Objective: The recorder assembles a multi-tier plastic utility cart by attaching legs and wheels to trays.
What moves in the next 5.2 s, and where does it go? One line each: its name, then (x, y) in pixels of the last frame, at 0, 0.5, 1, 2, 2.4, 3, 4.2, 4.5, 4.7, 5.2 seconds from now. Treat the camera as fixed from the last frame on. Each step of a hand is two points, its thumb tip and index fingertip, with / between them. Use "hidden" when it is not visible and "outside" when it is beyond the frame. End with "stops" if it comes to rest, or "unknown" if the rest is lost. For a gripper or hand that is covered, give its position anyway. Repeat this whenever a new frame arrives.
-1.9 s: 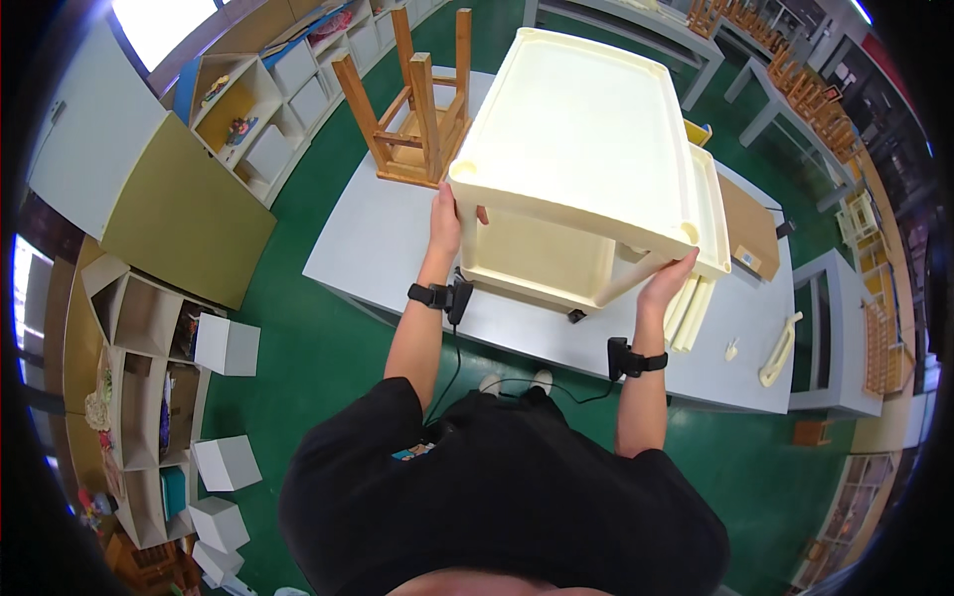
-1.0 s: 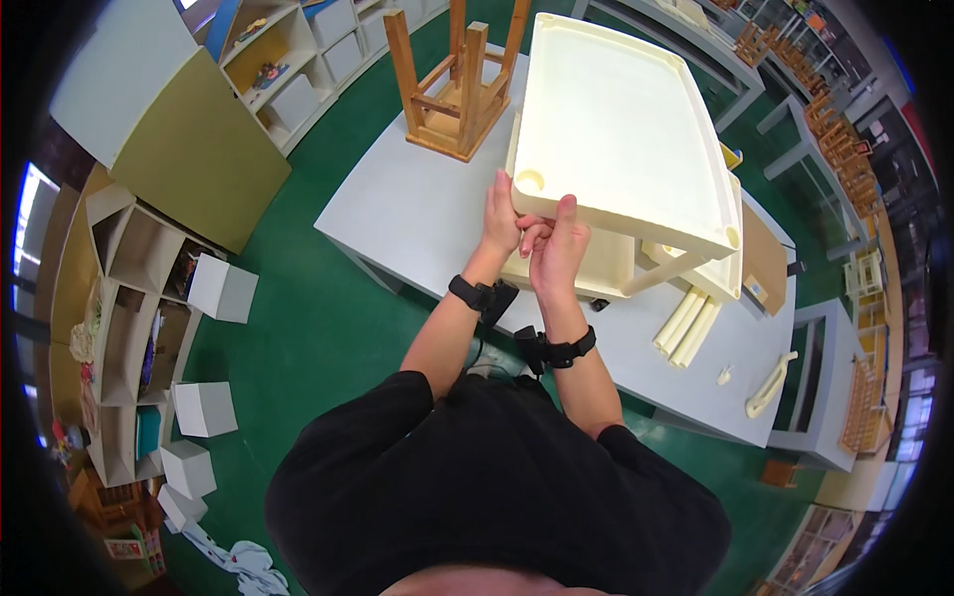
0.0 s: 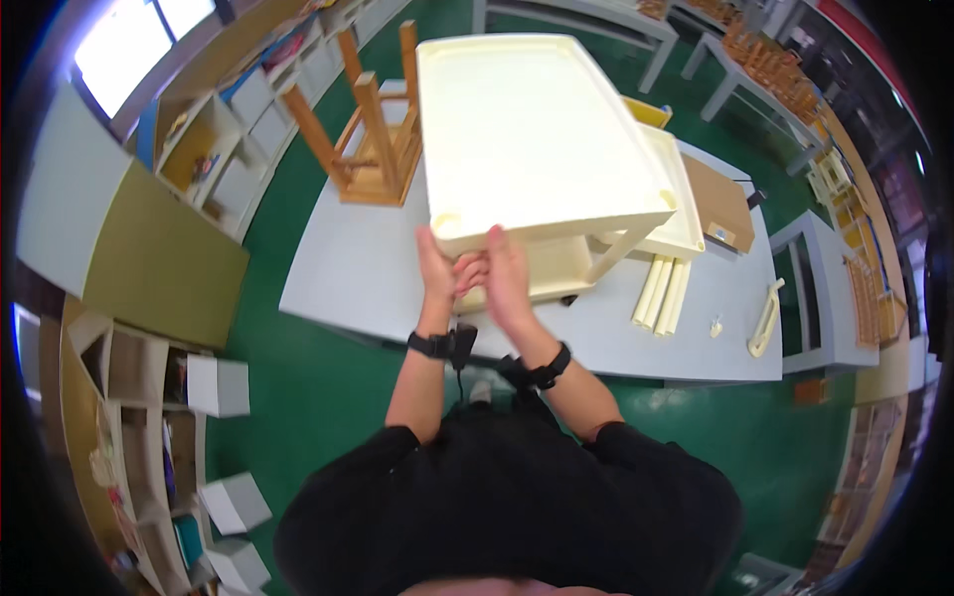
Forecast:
cream plastic shelf tray: (529, 134) (521, 142) (481, 134) (482, 124) (501, 110) (555, 156) (534, 141) (518, 124) (558, 165) (582, 165)
left hand: (413, 221)/(464, 217) (453, 221)/(485, 234) (496, 242)/(504, 241) (500, 240)/(518, 247) (456, 177)/(466, 172) (479, 86)/(467, 81) (486, 98)/(481, 90) (469, 170)/(471, 165) (485, 263)/(513, 252) (459, 256)/(498, 245)
right hand: (500, 219)/(469, 257) (483, 246)/(462, 222) (490, 241)/(474, 230) (505, 253)/(467, 241) (511, 239)/(471, 215) (435, 62)/(451, 60) (479, 34)/(488, 36) (572, 203)/(575, 175) (530, 282)/(541, 242) (516, 263)/(547, 219)

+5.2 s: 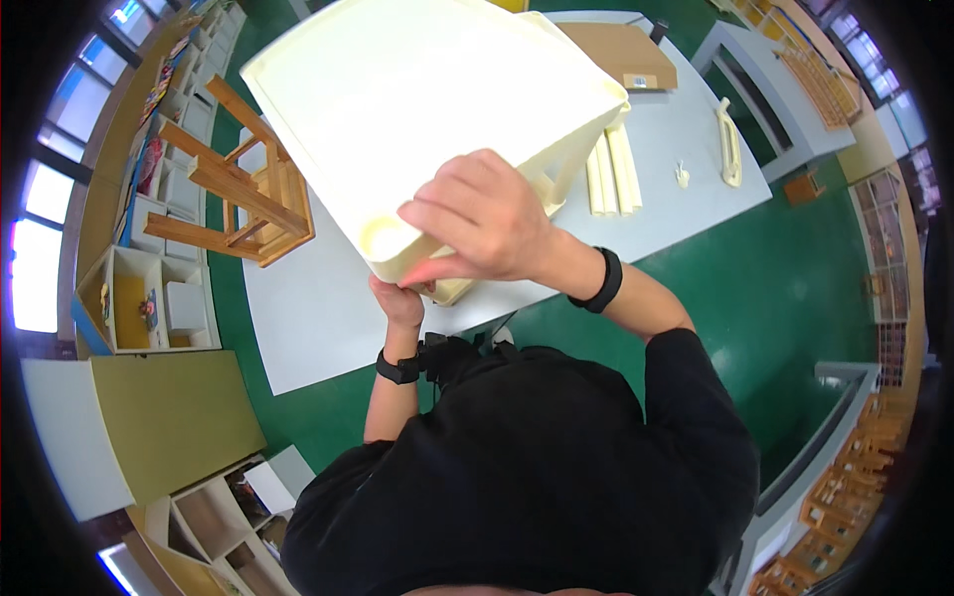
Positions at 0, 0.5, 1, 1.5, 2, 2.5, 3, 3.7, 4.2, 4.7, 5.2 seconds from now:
cream plastic shelf tray: (432, 112) (429, 108) (411, 103) (397, 112) (410, 94) (554, 91) (644, 87) (545, 73) stops
cream plastic tube leg: (566, 171) (566, 171) (566, 171) (566, 171) (566, 171) (566, 171) (566, 171) (566, 171) (566, 171) (509, 181) (497, 173)
left hand: (371, 278)/(408, 236) (336, 201)/(347, 173) (339, 213)/(323, 175) (282, 206)/(287, 176) (221, 225)/(237, 195) (511, 186)/(461, 114) (616, 173)/(575, 134) (486, 306)/(490, 300) (463, 272)/(465, 266) (485, 262)/(482, 223) (477, 260)/(485, 227)
right hand: (413, 270)/(414, 206) (641, 123)/(631, 104) (596, 110)/(584, 94) (568, 140)/(550, 125) (524, 154)/(513, 145) (638, 206)/(623, 174) (702, 179)/(688, 163) (591, 100)/(579, 100) (601, 110)/(586, 142) (480, 233)/(485, 221) (484, 228)/(490, 230)

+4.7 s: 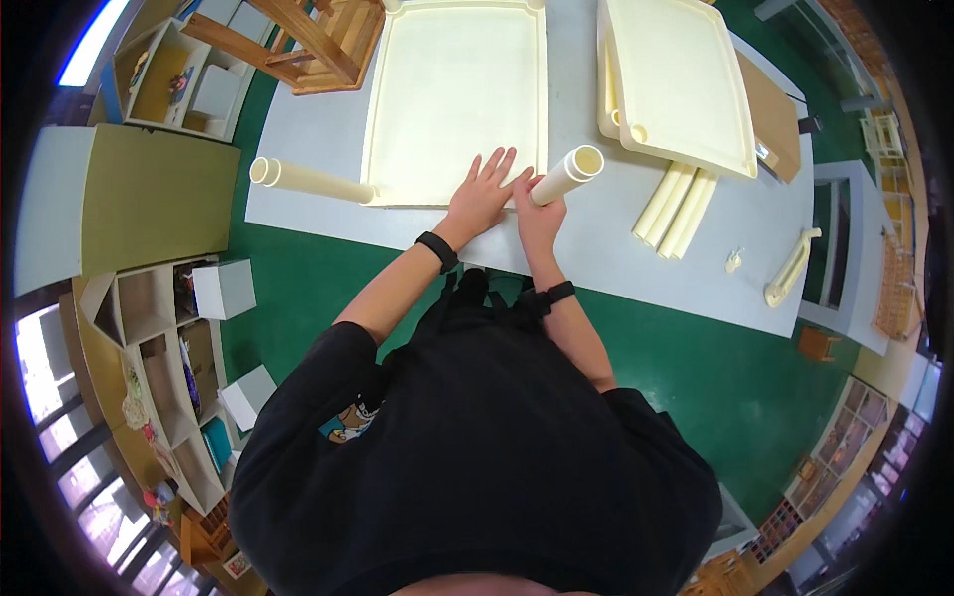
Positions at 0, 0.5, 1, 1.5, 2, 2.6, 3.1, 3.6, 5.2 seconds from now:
cream plastic tube leg: (563, 176) (563, 154) (558, 162) (679, 205) (730, 219) (708, 219) stops
cream plastic tube leg: (310, 182) (310, 182) (310, 182) (310, 182) (310, 182) (310, 182) (347, 167) (380, 172) (407, 103)
left hand: (505, 206)/(525, 169) (498, 199)/(525, 174) (490, 197)/(524, 172) (486, 216)/(530, 187) (488, 220)/(531, 185) (417, 266)/(418, 260) (405, 201)/(393, 157) (409, 193)/(410, 168) (385, 178)/(377, 153)
right hand: (515, 179)/(528, 170) (522, 177)/(526, 184) (525, 162)/(528, 163) (589, 185)/(594, 171) (713, 233)/(719, 242) (721, 222)/(721, 224) (347, 186)/(353, 154) (358, 174)/(366, 177) (412, 106)/(412, 111)

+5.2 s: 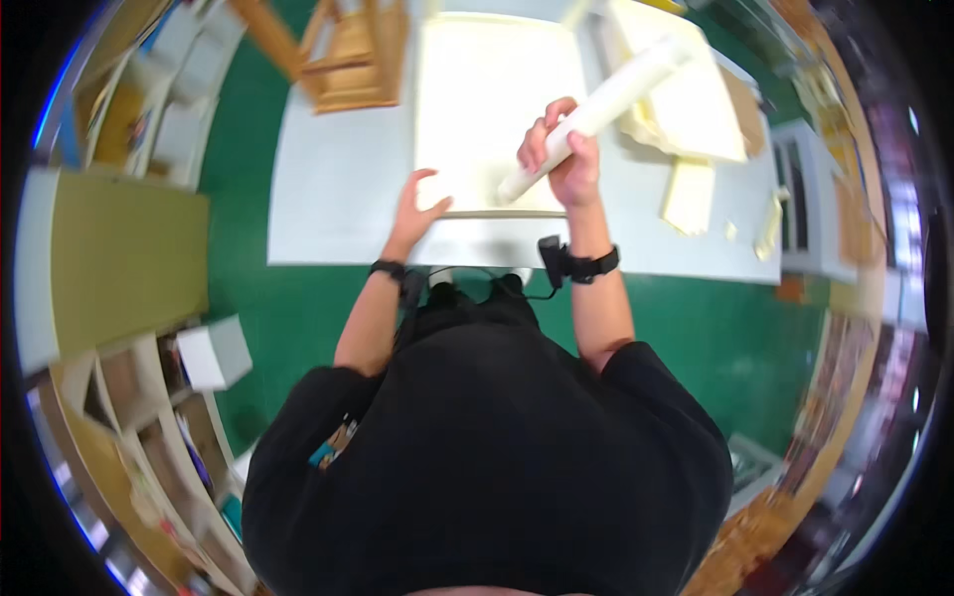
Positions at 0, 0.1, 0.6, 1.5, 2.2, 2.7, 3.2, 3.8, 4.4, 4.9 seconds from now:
cream wheeled base tray: (499, 112) (497, 124) (479, 134) (429, 182) (461, 165) (473, 154) stops
cream plastic tube leg: (593, 116) (634, 196) (719, 250) (676, 194) stops
cream plastic tube leg: (575, 12) (576, 14) (576, 20) (566, 66) (639, 185) (619, 204) (612, 190) (580, 190) (587, 167) (746, 216)
cream plastic tube leg: hidden outside outside (437, 16) (592, 30) (609, 34) stops
left hand: (448, 194)/(434, 168) (438, 199)/(411, 166) (414, 222)/(393, 186) (342, 248)/(315, 237) (336, 174)/(323, 157) (527, 213)/(525, 169) (544, 213)/(565, 191) (533, 219)/(554, 195) (531, 221)/(549, 197) (532, 231)/(567, 202)
right hand: (586, 119)/(566, 122) (667, 191)/(638, 183) (716, 245)/(716, 247) (699, 212)/(697, 204) (588, 187)/(595, 189) (584, 200)/(591, 202) (578, 196)/(587, 197) (566, 190)/(566, 185) (586, 190)/(584, 189) (730, 214)/(728, 216)

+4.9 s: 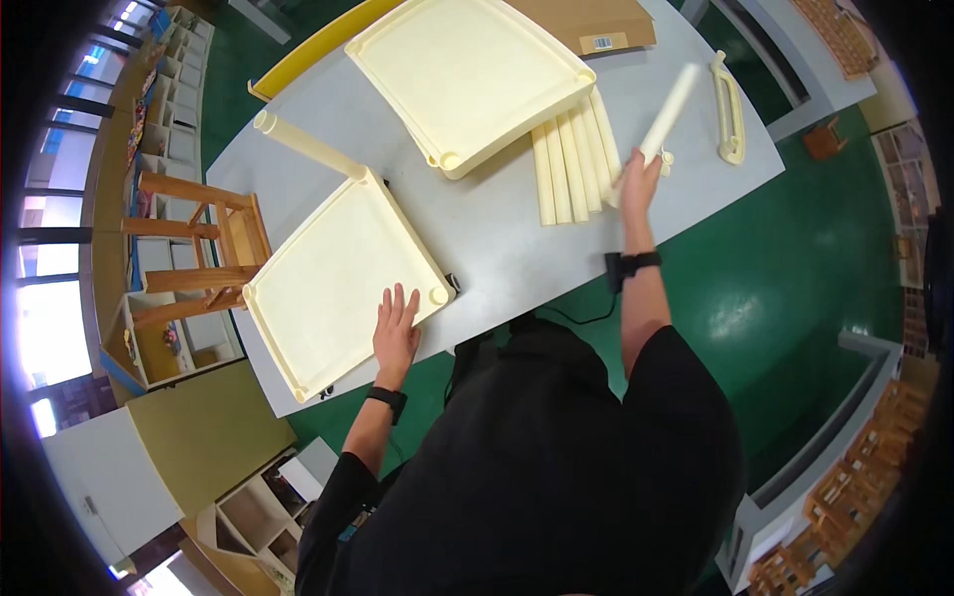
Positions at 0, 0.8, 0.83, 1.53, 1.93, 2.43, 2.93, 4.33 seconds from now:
cream wheeled base tray: (343, 280) (359, 295) (358, 296) (348, 302) (348, 302) (348, 302) (348, 302) (351, 276)
cream plastic tube leg: (659, 131) (617, 135) stops
cream plastic tube leg: (310, 146) (310, 146) (310, 146) (376, 182) (355, 194) (349, 182) (353, 166) (658, 116)
left hand: (409, 326)/(415, 287) (417, 357)/(428, 325) (415, 357)/(427, 326) (456, 271)/(421, 232) (437, 278)/(410, 231) (434, 258)/(416, 262) (437, 248)/(419, 261) (438, 234)/(416, 246)
right hand: (631, 148)/(636, 149) (449, 198)/(447, 170) (427, 198)/(428, 163) (389, 205)/(393, 201) (387, 222)/(392, 220) (370, 191)/(379, 190) (375, 204)/(385, 201) (649, 137)/(661, 145)

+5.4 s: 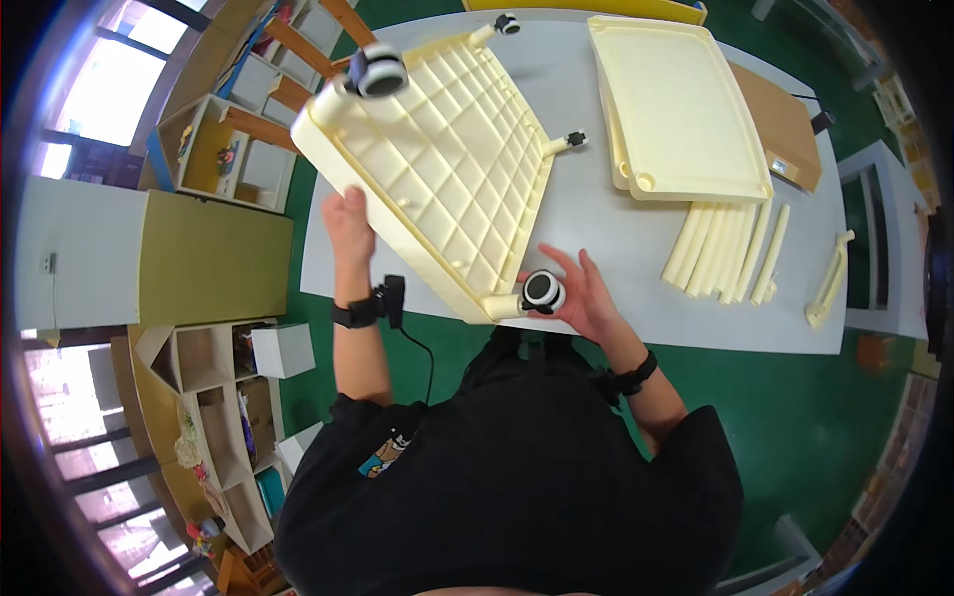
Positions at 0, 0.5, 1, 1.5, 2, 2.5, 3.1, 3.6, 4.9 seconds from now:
cream wheeled base tray: (440, 167) (445, 198) (446, 209) (438, 222) stops
black and white caster wheel with cream stem: (532, 297) (517, 302) (493, 302) (492, 309) (495, 312) (502, 314) (506, 310) (547, 284) (627, 228)
left hand: (352, 184)/(368, 179) (414, 266)/(418, 281) (429, 279)/(438, 293) (495, 316)/(522, 275) (504, 316)/(529, 281) (514, 315)/(535, 282) (514, 313)/(534, 284) (512, 317)/(536, 282) (437, 322)/(439, 318)
right hand: (587, 241)/(541, 244) (513, 294)/(523, 290) (502, 295)/(512, 297) (502, 308)/(513, 293) (506, 314)/(513, 302) (516, 320)/(519, 304) (508, 321)/(517, 317) (567, 289)/(561, 277) (578, 262)/(581, 263)

